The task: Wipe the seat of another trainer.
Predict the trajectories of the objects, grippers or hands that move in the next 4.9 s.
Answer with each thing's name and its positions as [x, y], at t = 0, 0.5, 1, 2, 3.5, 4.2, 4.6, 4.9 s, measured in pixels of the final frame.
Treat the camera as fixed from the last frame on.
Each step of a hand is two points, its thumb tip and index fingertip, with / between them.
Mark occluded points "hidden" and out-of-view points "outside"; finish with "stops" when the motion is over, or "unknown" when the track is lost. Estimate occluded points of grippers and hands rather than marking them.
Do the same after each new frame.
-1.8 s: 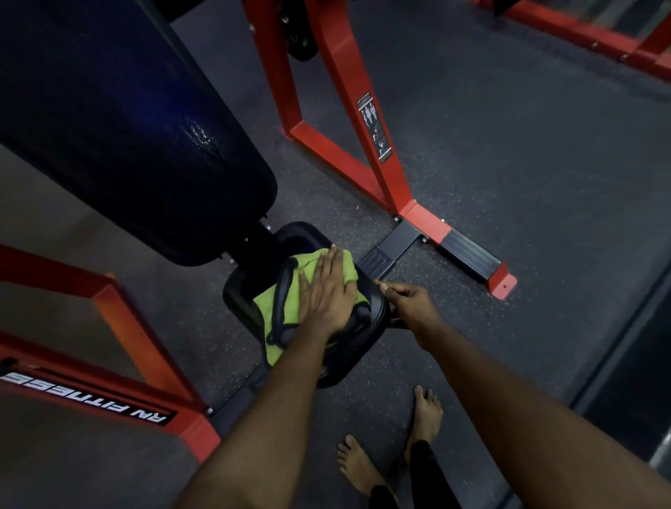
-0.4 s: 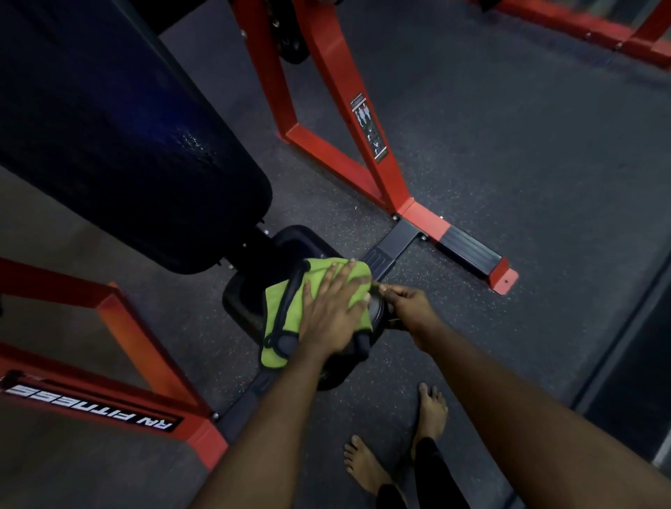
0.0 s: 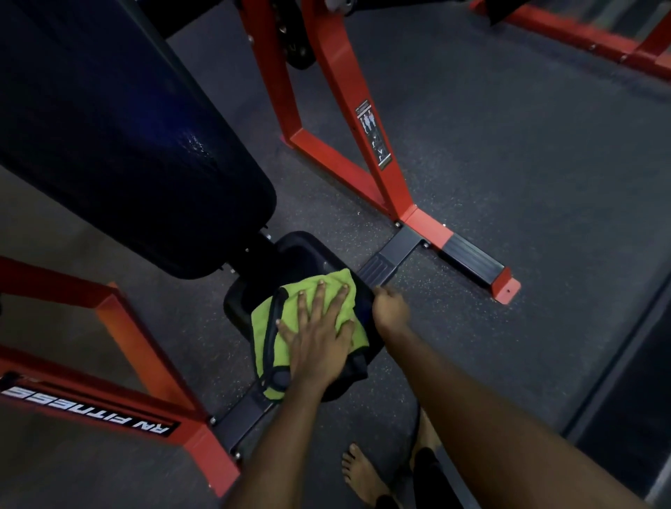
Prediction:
green and gray microfiber cloth: [306, 327] [301, 311] [298, 281] [276, 283] [307, 365] [265, 336] [247, 311] [283, 262]
left hand: [351, 318]/[343, 283] [345, 303]/[346, 276] [340, 276]/[341, 259] [305, 259]/[297, 239] [327, 333]/[294, 324] [272, 307]/[240, 308] [257, 277]/[240, 270] [313, 234]/[304, 224]
right hand: [378, 287]/[370, 293] [381, 286]/[379, 299] [381, 288]/[376, 305] [380, 289]/[374, 306] [351, 269]/[354, 276] [350, 275]/[352, 277] [350, 271]/[346, 284] unknown

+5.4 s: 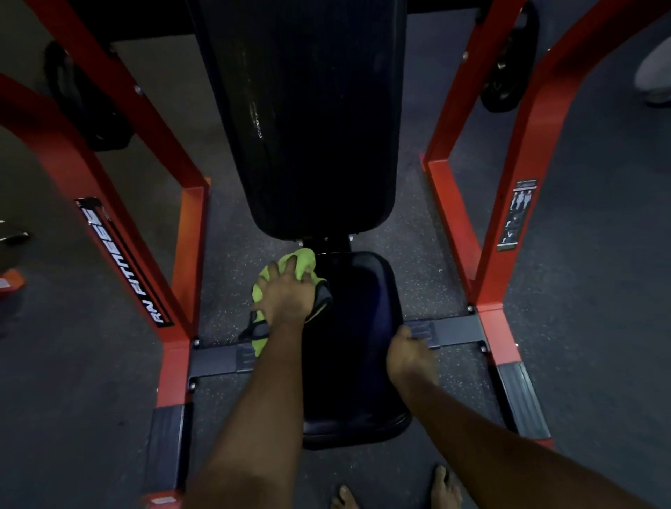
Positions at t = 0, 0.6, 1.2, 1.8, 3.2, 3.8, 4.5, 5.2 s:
green and gray microfiber cloth: [287, 297] [289, 386] [377, 414] [338, 401] [358, 276] [294, 306] [348, 280] [309, 341]
left hand: [306, 271]/[293, 258] [291, 350]/[259, 343] [325, 398]/[305, 386] [276, 494]/[296, 490] [267, 391]/[275, 399] [264, 398]/[265, 401] [262, 403]/[273, 403] [247, 432]/[282, 392]
right hand: [404, 338]/[406, 342] [399, 336]/[399, 334] [387, 315]/[380, 315] [284, 434]/[278, 378] [341, 261]/[357, 246] [268, 326]/[263, 300] [329, 279]/[332, 261] [283, 361]/[276, 331]

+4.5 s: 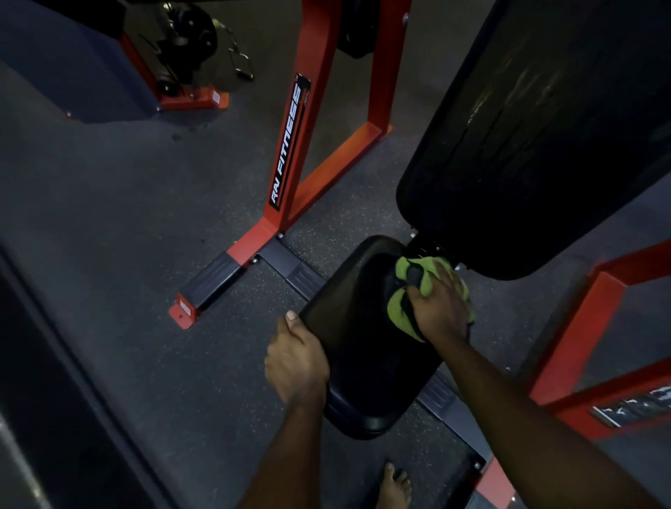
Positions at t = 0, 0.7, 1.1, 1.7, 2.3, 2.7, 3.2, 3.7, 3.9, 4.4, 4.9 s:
green and gray microfiber cloth: [425, 297] [353, 308] [333, 377] [359, 426] [381, 390] [426, 338] [440, 308] [382, 258] [373, 256] [332, 303] [320, 371]
left hand: [288, 314]/[293, 321] [265, 320]/[305, 321] [220, 336]/[271, 346] [283, 331]/[285, 334] [314, 313]/[289, 306] [316, 309]/[294, 307] [316, 311]/[302, 312] [307, 312]/[304, 322] [300, 313]/[300, 321] [283, 318]/[269, 317] [198, 384]/[222, 357]
right hand: [411, 282]/[426, 270] [325, 303]/[338, 279] [288, 380]/[306, 332] [345, 406]/[388, 384] [402, 368]/[439, 377] [459, 309]/[473, 329] [451, 272]/[467, 285] [357, 233]/[373, 235] [348, 242]/[364, 234] [293, 305]/[322, 301] [278, 407]/[272, 371]

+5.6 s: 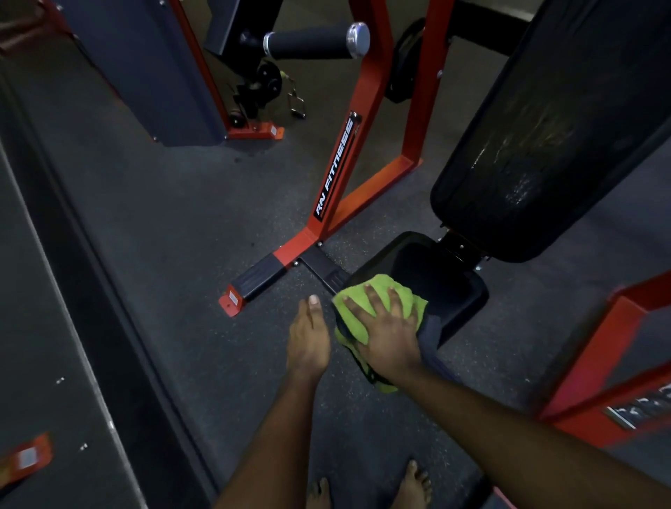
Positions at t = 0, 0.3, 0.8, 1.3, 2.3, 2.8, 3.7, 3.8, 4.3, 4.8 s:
green and gray microfiber cloth: [382, 325] [371, 316] [403, 367] [410, 237] [203, 8] [208, 131] [361, 117] [367, 103] [394, 110] [345, 91]
left hand: [313, 296]/[306, 293] [309, 295]/[304, 293] [302, 282]/[309, 281] [386, 169]/[369, 145] unknown
right hand: [348, 339]/[349, 297] [335, 309]/[346, 282] [394, 352]/[392, 322] [488, 172]/[444, 148] [346, 183]/[419, 116] [474, 22]/outside unknown

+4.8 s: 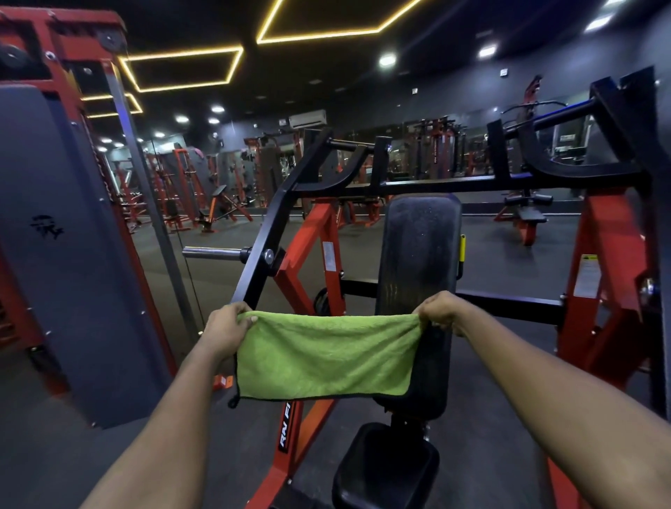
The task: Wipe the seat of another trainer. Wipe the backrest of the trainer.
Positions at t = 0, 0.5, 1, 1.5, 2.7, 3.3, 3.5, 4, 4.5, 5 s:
green and gray microfiber cloth: [328, 355] [325, 295] [322, 350] [328, 346] [379, 250] [398, 222] [396, 220] [398, 215] [418, 207] [404, 211]
left hand: [254, 316]/[252, 321] [220, 251]/[215, 262] [281, 289]/[273, 293] [294, 287]/[299, 268] [370, 234]/[369, 228] [389, 193]/[396, 192] [388, 196]/[395, 197] [383, 193]/[390, 195] [381, 191]/[388, 193] [390, 194]/[394, 196]
right hand: [427, 327]/[414, 326] [443, 248]/[440, 248] [356, 288]/[364, 284] [333, 306]/[329, 291] [387, 232]/[389, 232] [392, 208]/[413, 196] [377, 216]/[399, 196] [390, 210]/[389, 198] [411, 194]/[420, 186] [396, 199]/[403, 190]

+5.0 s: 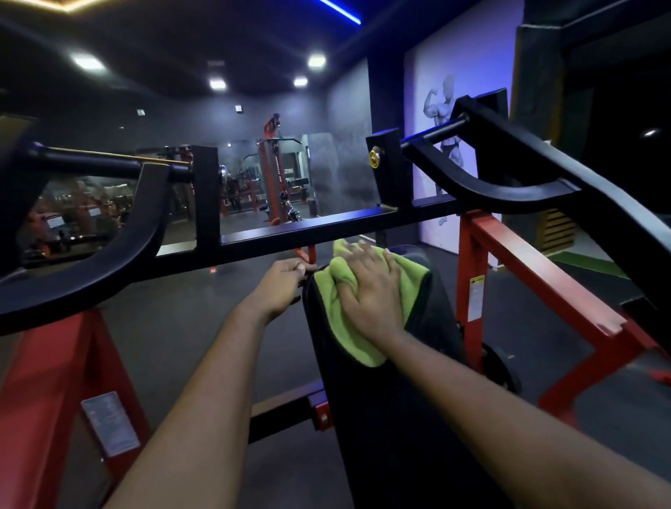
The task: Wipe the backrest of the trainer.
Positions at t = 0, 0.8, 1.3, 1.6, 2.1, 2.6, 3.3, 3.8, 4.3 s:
green and gray microfiber cloth: [367, 301] [347, 327] [371, 296] [419, 282] [382, 288] [444, 316] [430, 310] [433, 317] [422, 297]
left hand: [303, 265]/[321, 270] [269, 272]/[285, 269] [291, 269]/[308, 265] [305, 273]/[322, 267] [302, 266]/[318, 270] [311, 275]/[315, 275] [311, 277]/[315, 273] [310, 282]/[326, 266] [312, 279]/[325, 265]
right hand: [342, 279]/[338, 253] [320, 337]/[299, 305] [353, 287]/[337, 259] [409, 258]/[421, 240] [343, 268]/[346, 246] [443, 280]/[450, 273] [410, 280]/[421, 267] [419, 275]/[429, 260] [410, 282]/[408, 251]

